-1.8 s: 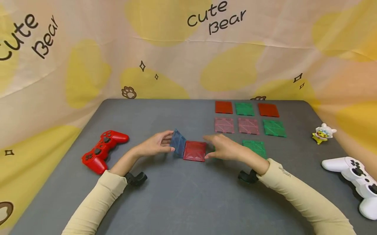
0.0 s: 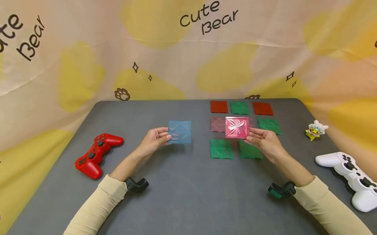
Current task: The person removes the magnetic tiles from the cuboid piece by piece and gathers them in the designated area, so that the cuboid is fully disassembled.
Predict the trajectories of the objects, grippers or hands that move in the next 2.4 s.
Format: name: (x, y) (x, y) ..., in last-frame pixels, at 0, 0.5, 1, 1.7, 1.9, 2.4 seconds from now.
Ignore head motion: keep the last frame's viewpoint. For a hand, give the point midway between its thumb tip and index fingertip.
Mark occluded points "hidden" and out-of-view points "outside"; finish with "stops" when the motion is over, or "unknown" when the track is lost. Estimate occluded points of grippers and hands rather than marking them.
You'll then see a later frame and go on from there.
blue translucent square magnetic tile: (180, 132) (180, 133) (180, 134) (189, 141) (194, 144) (219, 174)
red translucent square magnetic tile: (237, 127) (278, 142) (279, 145) (279, 150) stops
left hand: (169, 134) (170, 134) (170, 136) (177, 142) (184, 147) (206, 172)
right hand: (247, 132) (289, 146) unknown

